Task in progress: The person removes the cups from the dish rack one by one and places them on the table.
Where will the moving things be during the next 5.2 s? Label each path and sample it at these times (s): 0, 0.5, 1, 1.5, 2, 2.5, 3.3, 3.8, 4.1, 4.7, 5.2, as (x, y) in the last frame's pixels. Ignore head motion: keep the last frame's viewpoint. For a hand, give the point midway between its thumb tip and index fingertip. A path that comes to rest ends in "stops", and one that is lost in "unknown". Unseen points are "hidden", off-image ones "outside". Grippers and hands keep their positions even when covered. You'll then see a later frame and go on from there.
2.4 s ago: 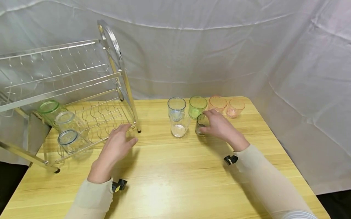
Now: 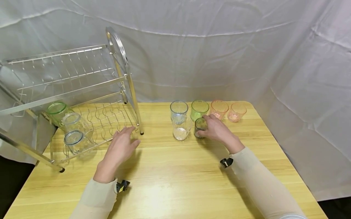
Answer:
blue-gray glass cup: (79, 144) (79, 144) (79, 144) (79, 144) (81, 141) (83, 140) (83, 135) (100, 134) (116, 134) (155, 136) (170, 137)
left hand: (138, 133) (138, 133) (138, 133) (111, 125) (82, 131) (85, 136) (84, 129) (103, 130) (120, 131) (153, 135) (167, 136)
right hand: (201, 124) (201, 124) (201, 124) (200, 124) (200, 123) (200, 123) (201, 123) (202, 123) (205, 121) (190, 128) (177, 134)

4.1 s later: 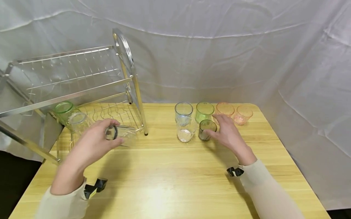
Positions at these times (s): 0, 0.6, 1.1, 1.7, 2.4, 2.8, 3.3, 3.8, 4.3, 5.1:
blue-gray glass cup: (121, 135) (159, 138) (174, 139) (176, 140) (176, 141) (180, 142) (194, 142) (213, 142) (228, 131) (227, 131)
left hand: (125, 131) (157, 136) (171, 137) (172, 139) (173, 142) (168, 141) (142, 131) (138, 133) (138, 136) (138, 137)
right hand: (210, 123) (194, 130) (182, 136) (181, 139) (181, 141) (184, 141) (197, 139) (215, 137) (229, 127) (227, 126)

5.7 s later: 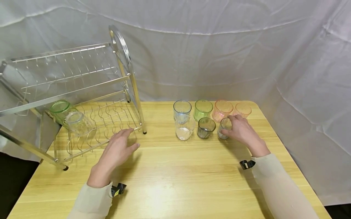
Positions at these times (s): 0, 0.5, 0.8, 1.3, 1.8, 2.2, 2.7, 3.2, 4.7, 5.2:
clear glass cup: (80, 123) (80, 123) (80, 123) (83, 125) (86, 127) (86, 126) (86, 125) (86, 125) (108, 129) (145, 136)
right hand: (225, 123) (226, 123) (227, 123) (226, 123) (226, 123) (226, 123) (226, 123) (227, 123) (219, 123) (197, 132)

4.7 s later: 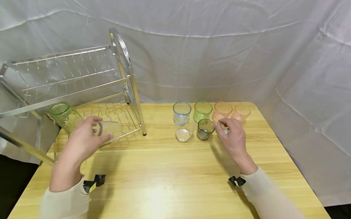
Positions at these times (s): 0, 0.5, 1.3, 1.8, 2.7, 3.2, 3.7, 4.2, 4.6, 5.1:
clear glass cup: (108, 130) (145, 138) (169, 144) (171, 145) (181, 143) (199, 143) (233, 147) (249, 131) (246, 130) (246, 129)
left hand: (110, 126) (146, 137) (168, 145) (169, 146) (144, 132) (137, 132) (137, 134) (137, 137) stops
right hand: (218, 124) (196, 134) (175, 143) (176, 145) (186, 141) (202, 141) (233, 142) (250, 128) (248, 125) (247, 123)

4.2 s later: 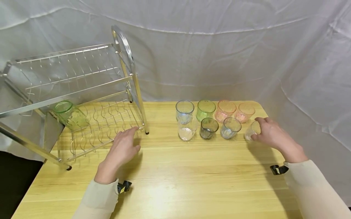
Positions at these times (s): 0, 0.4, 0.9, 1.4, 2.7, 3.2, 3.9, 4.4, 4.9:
green glass cup: (71, 116) (71, 116) (71, 116) (71, 116) (71, 116) (78, 122) (80, 121) (83, 119) (86, 116)
left hand: (140, 136) (139, 136) (140, 136) (140, 136) (93, 104) (74, 106) (71, 104) (72, 105) (79, 109)

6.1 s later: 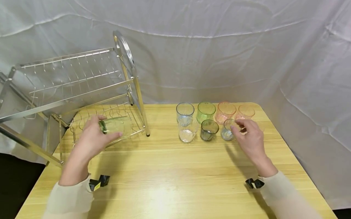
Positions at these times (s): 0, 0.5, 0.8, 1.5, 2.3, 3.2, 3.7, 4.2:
green glass cup: (116, 128) (151, 140) (162, 147) (169, 148) (177, 148) (190, 153) stops
left hand: (116, 125) (152, 139) (162, 145) (170, 149) (156, 142) (136, 137) stops
right hand: (235, 124) (202, 136) (186, 142) (178, 147) (183, 145) (187, 147) (185, 146) (193, 145)

